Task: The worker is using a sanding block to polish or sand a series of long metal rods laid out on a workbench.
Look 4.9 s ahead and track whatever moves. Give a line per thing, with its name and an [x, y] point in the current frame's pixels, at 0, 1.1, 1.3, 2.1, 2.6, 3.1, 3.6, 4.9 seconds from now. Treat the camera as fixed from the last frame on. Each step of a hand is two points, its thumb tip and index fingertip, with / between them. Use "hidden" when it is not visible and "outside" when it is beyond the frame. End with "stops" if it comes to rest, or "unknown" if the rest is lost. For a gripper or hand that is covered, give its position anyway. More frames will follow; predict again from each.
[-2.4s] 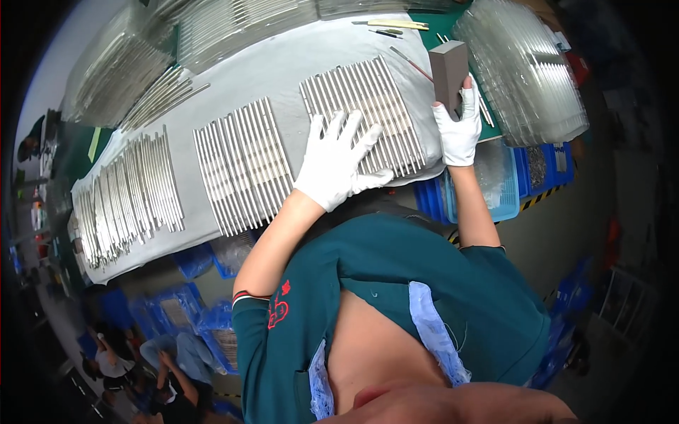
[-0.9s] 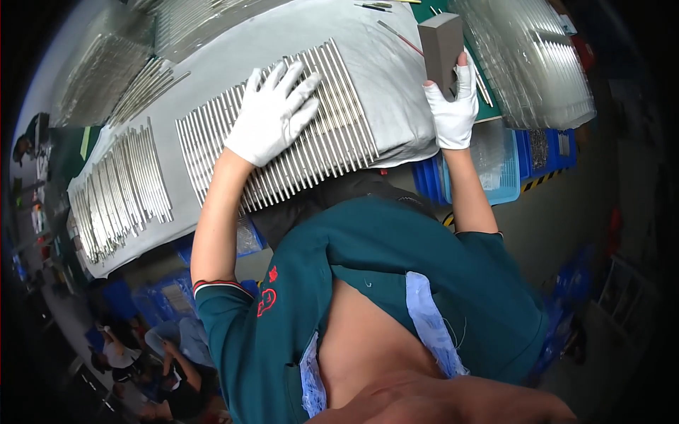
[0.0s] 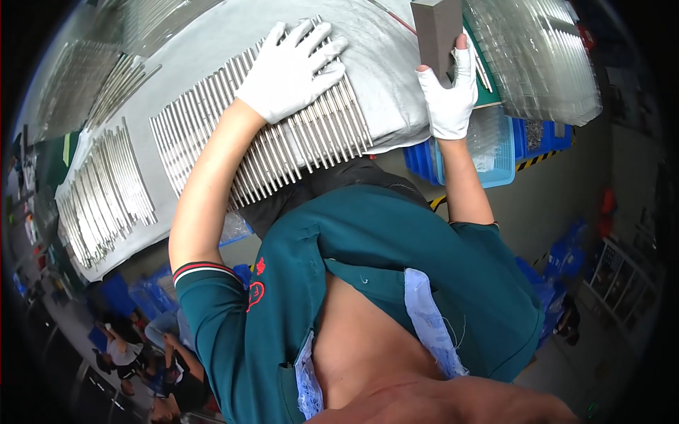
gray sanding block: [437, 32] [444, 30] [446, 28] [450, 25] [450, 22] [452, 24] [452, 21] [446, 17]
left hand: [334, 73]/[344, 40] [310, 49]/[299, 22] [270, 61]/[254, 38] [183, 100]/[168, 90] [205, 92]/[185, 84] [212, 91]/[202, 75] [216, 82]/[207, 65] [224, 142]/[207, 112]
right hand: [409, 68]/[458, 34] [418, 63]/[461, 33] [420, 63]/[463, 32] [431, 58]/[469, 29] [430, 55]/[468, 28] [433, 54]/[470, 27] [436, 52]/[472, 25] [431, 47]/[467, 21]

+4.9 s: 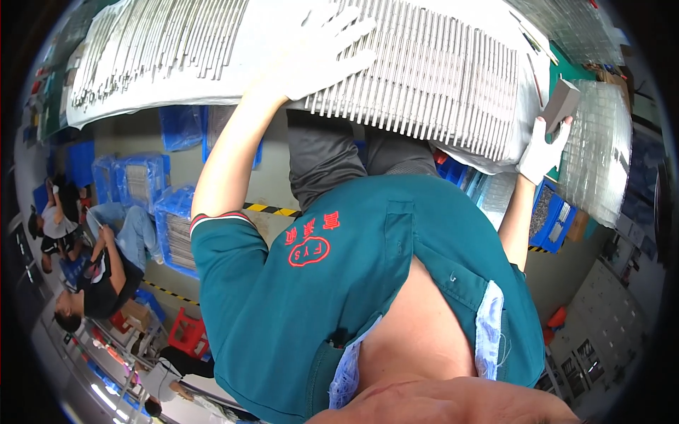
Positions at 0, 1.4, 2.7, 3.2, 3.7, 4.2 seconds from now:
gray sanding block: [559, 105] [496, 87] [377, 150] [347, 161] [392, 161] [377, 159]
left hand: [365, 57]/[358, 23] [354, 116]/[363, 69] [358, 104]/[370, 66] [346, 92]/[372, 70] [350, 97]/[374, 69] [352, 102]/[375, 72]
right hand: [538, 116]/[568, 116] [491, 118]/[515, 86] [392, 164]/[392, 140] [362, 178]/[359, 135] [400, 176]/[400, 144] [381, 165]/[390, 131]

